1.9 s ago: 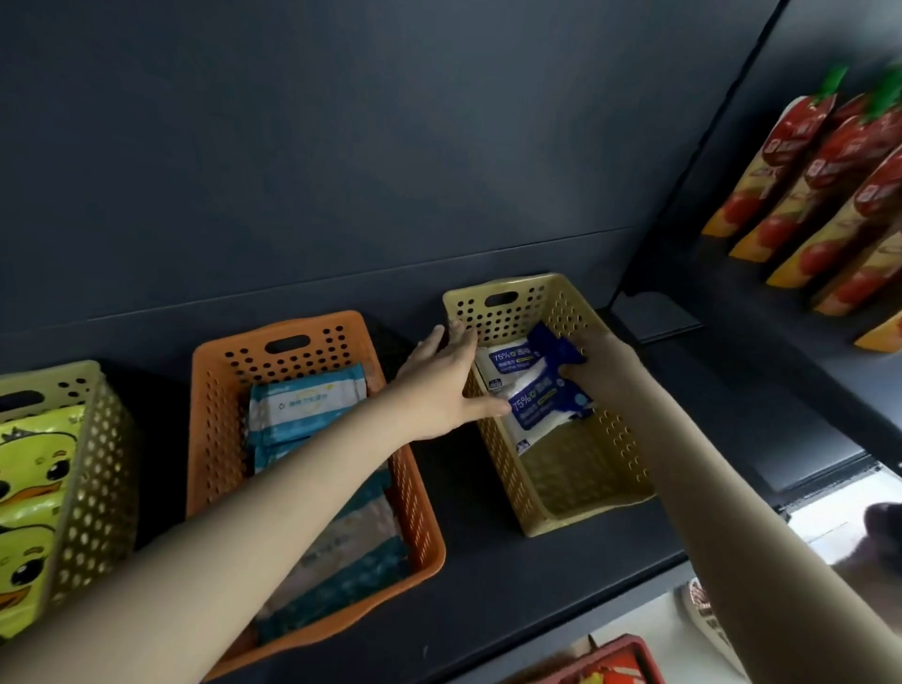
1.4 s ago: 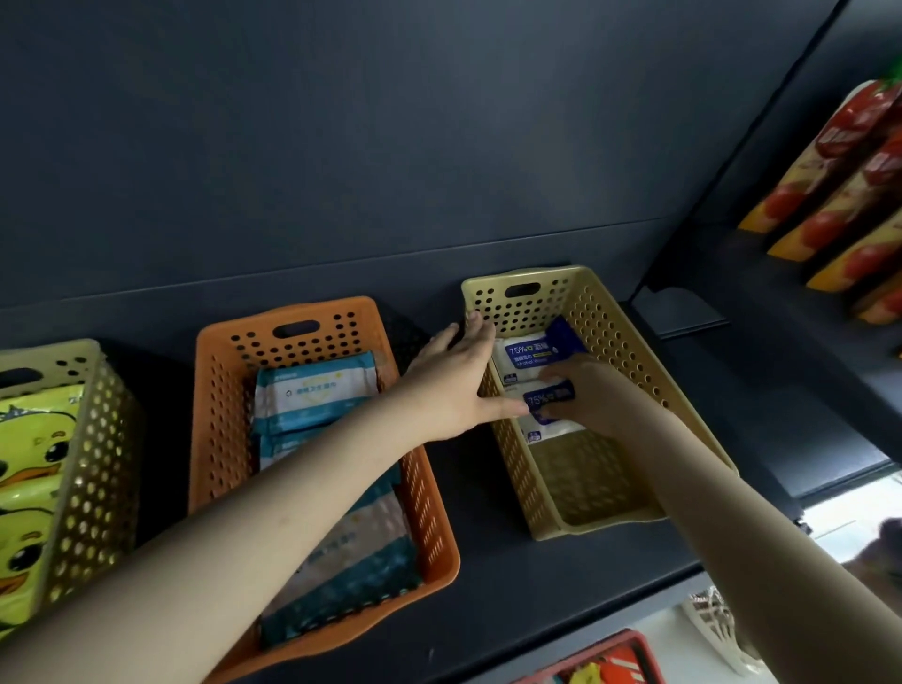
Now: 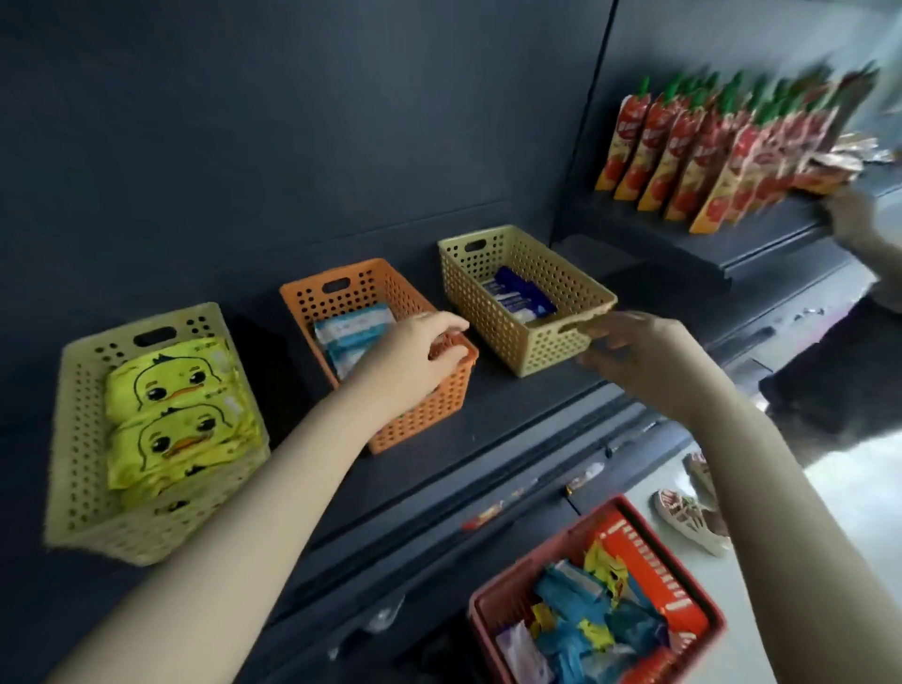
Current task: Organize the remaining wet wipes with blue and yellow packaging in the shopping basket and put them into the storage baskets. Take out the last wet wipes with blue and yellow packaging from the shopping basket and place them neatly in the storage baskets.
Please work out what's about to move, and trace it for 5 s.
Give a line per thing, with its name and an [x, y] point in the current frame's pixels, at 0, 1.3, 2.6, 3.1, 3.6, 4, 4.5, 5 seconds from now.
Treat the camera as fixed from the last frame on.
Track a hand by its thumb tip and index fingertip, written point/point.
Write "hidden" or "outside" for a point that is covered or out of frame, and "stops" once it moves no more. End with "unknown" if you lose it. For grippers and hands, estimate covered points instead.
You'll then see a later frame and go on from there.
blue and white alcohol wipes pack: [523, 654] [532, 654] [558, 630] [609, 630] outside outside [233, 362] [262, 322]
teal and white wipes pack: [574, 585] [579, 578] [609, 594] [683, 543] [540, 510] [407, 474] [410, 320] [366, 318]
left hand: [464, 346]/[472, 322] [530, 623]/[511, 623] [552, 613]/[548, 618] [576, 593]/[575, 598] [344, 611]/[347, 643] [203, 562]/[150, 539] [215, 324]/[251, 338] [248, 303]/[262, 319]
right hand: [582, 359]/[578, 333] [595, 579]/[599, 571] [616, 594]/[618, 596] [704, 552]/[687, 550] [563, 519]/[538, 510] [412, 504]/[404, 469] [413, 295]/[416, 290] [366, 288]/[367, 282]

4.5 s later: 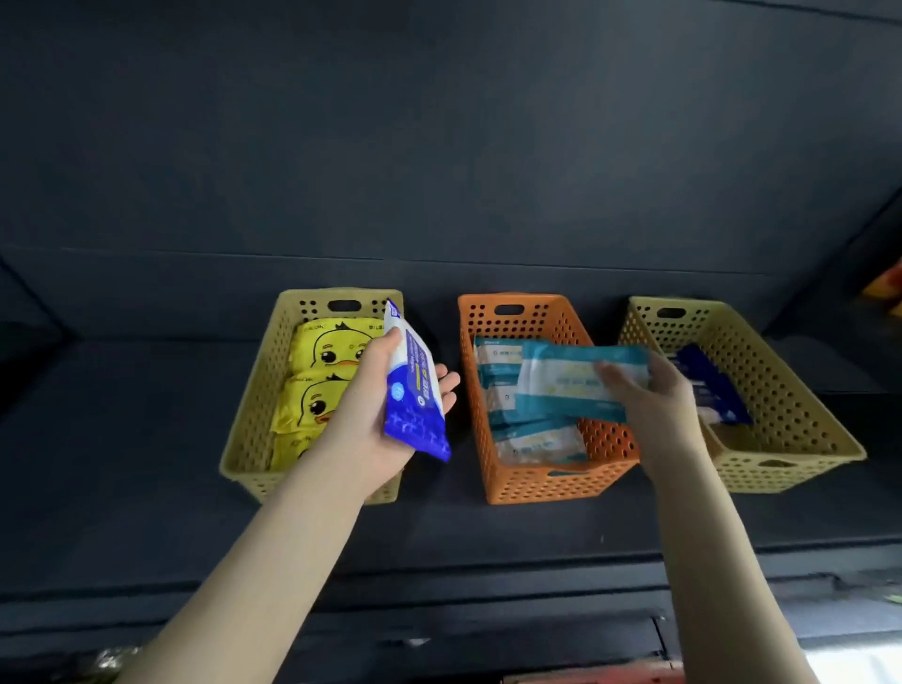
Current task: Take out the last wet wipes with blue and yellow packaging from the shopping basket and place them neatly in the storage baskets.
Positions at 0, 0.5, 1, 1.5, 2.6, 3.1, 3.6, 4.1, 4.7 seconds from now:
blue and white alcohol wipes pack: [414, 382] [436, 353] [443, 357] [442, 357] [438, 351] [494, 331] [732, 337] [742, 368] [673, 367]
teal and white wipes pack: [581, 382] [526, 351] [512, 351] [521, 355] [513, 351] stops
left hand: [408, 333]/[429, 350] [434, 311]/[437, 327] [437, 316]/[447, 331] [434, 314]/[444, 329] [422, 304]/[439, 322] [485, 284]/[484, 292] [616, 312]/[618, 302] [698, 384]/[664, 315] [693, 385]/[656, 313]
right hand: [601, 363]/[605, 357] [541, 327]/[543, 320] [519, 333]/[533, 321] [529, 362]/[535, 359] [515, 355]/[514, 350] [527, 304]/[521, 306] [763, 341]/[766, 340] [763, 356]/[764, 350] [667, 372]/[664, 352]

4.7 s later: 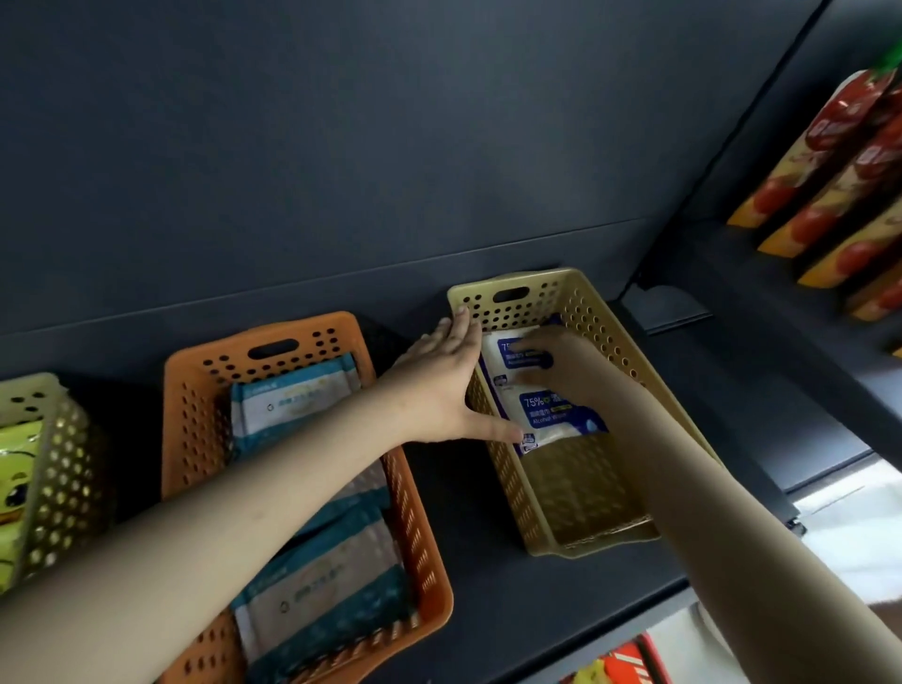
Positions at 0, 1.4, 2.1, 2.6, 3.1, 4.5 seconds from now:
blue and white alcohol wipes pack: [527, 358] [550, 349] stops
left hand: [526, 434]/[480, 314] outside outside outside outside unknown
right hand: [516, 375]/[513, 343] outside outside outside outside outside

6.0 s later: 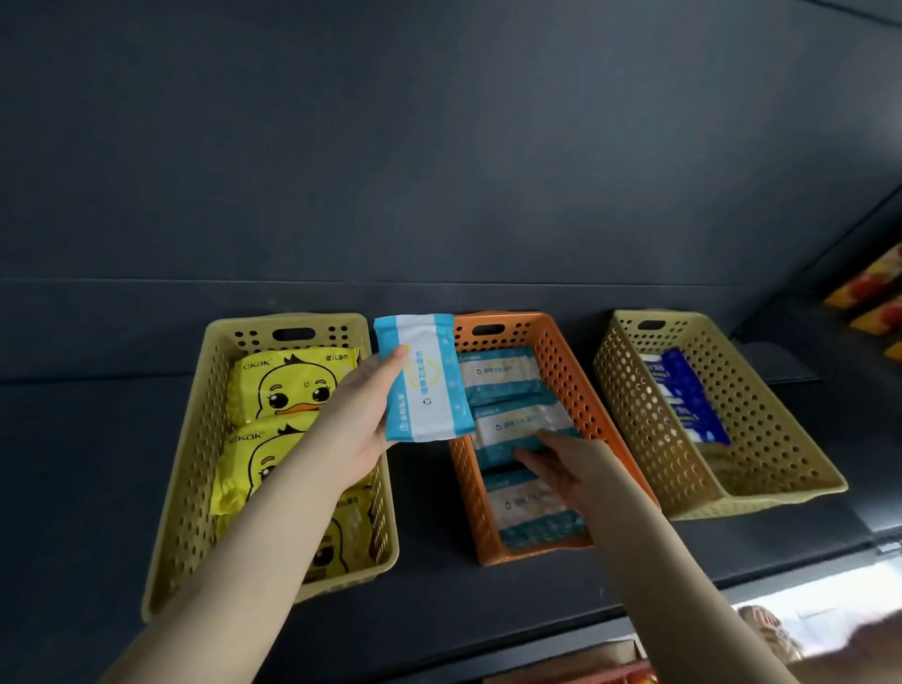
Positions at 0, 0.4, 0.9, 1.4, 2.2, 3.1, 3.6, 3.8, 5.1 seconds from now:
teal and white wipes pack: [423, 377] [432, 389] [525, 421] [550, 476] [537, 503] [552, 494] stops
left hand: [409, 349]/[420, 345] [424, 356]/[425, 357] [508, 397]/[508, 385] [487, 396]/[468, 350] [481, 399]/[464, 352] [543, 598]/[556, 561] outside outside outside
right hand: [531, 437]/[534, 439] [567, 419]/[562, 429] [531, 426]/[532, 410] [565, 481]/[570, 410] [538, 506]/[529, 462] outside/[714, 642] outside outside outside

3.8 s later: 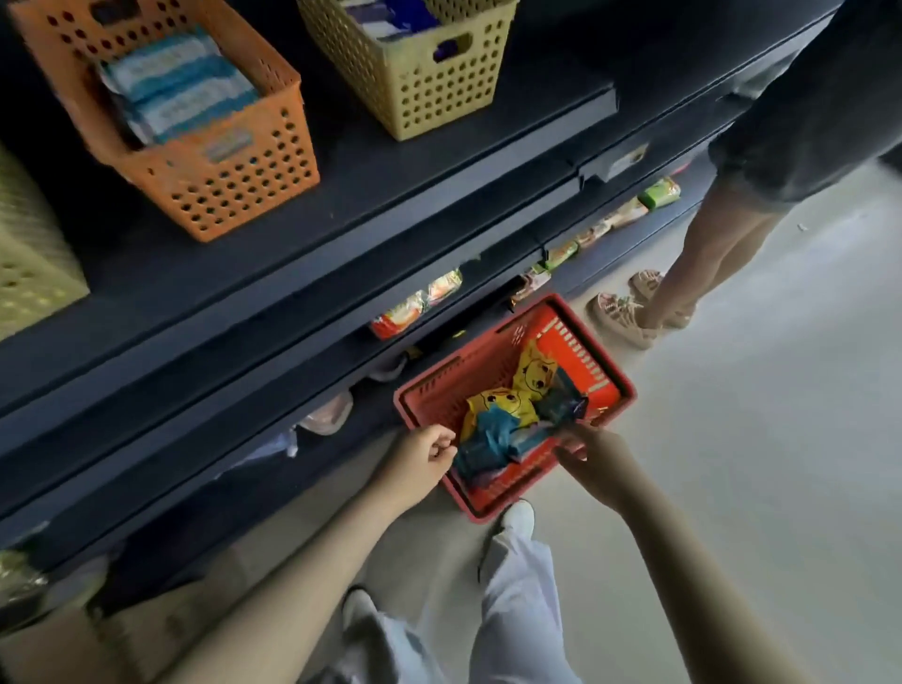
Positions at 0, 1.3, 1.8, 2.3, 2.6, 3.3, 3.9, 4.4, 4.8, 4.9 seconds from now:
teal and white wipes pack: [488, 441] [487, 441] [506, 412] [384, 342] outside outside outside outside outside outside
yellow duck wipes pack: [500, 406] [508, 407] [583, 352] [475, 232] [139, 219] outside outside outside outside outside
left hand: [452, 447]/[454, 437] [488, 420]/[484, 429] [481, 372]/[494, 389] [313, 275]/[354, 286] outside outside outside outside outside outside
right hand: [561, 452]/[553, 442] [519, 407]/[524, 399] [602, 353]/[593, 340] [548, 221]/[497, 193] [220, 211]/[149, 170] outside outside outside outside outside

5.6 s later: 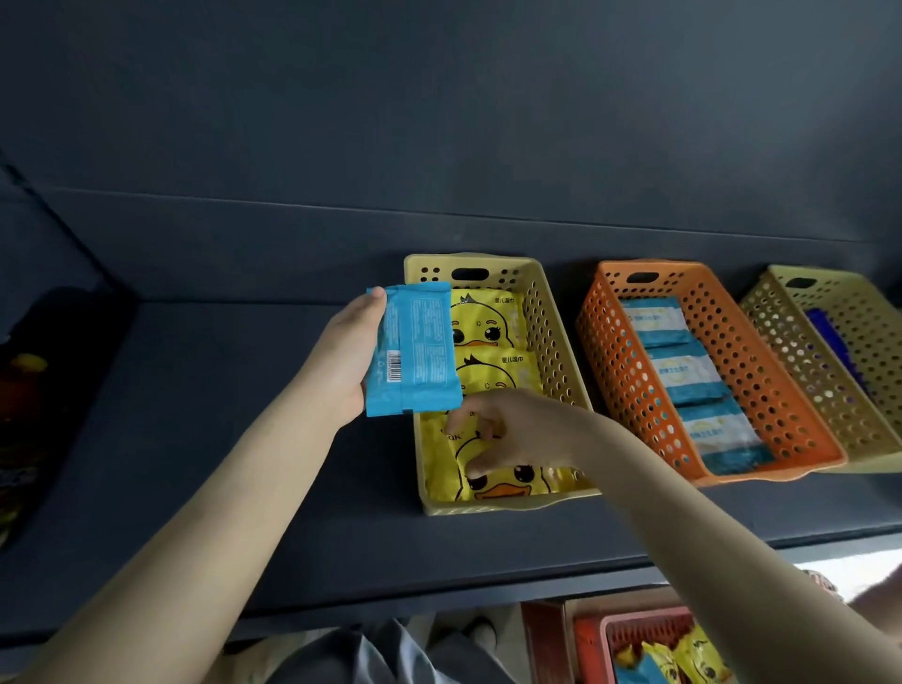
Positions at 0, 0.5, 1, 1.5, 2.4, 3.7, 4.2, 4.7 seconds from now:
teal and white wipes pack: [413, 348] [415, 353] [416, 354] [413, 349] [416, 350] [786, 326] [664, 313] [654, 316]
left hand: [382, 287]/[405, 301] [379, 294]/[402, 311] [381, 297]/[401, 317] [381, 294]/[400, 314] [383, 293]/[400, 311] [677, 313]/[628, 272] [633, 312]/[611, 274] [638, 312]/[613, 276]
right hand: [461, 475]/[445, 432] [472, 395]/[455, 381] [465, 391]/[460, 356] [459, 427]/[455, 408] [433, 488]/[420, 414] [798, 335]/[835, 300] [675, 325]/[704, 294] [666, 322]/[677, 301]

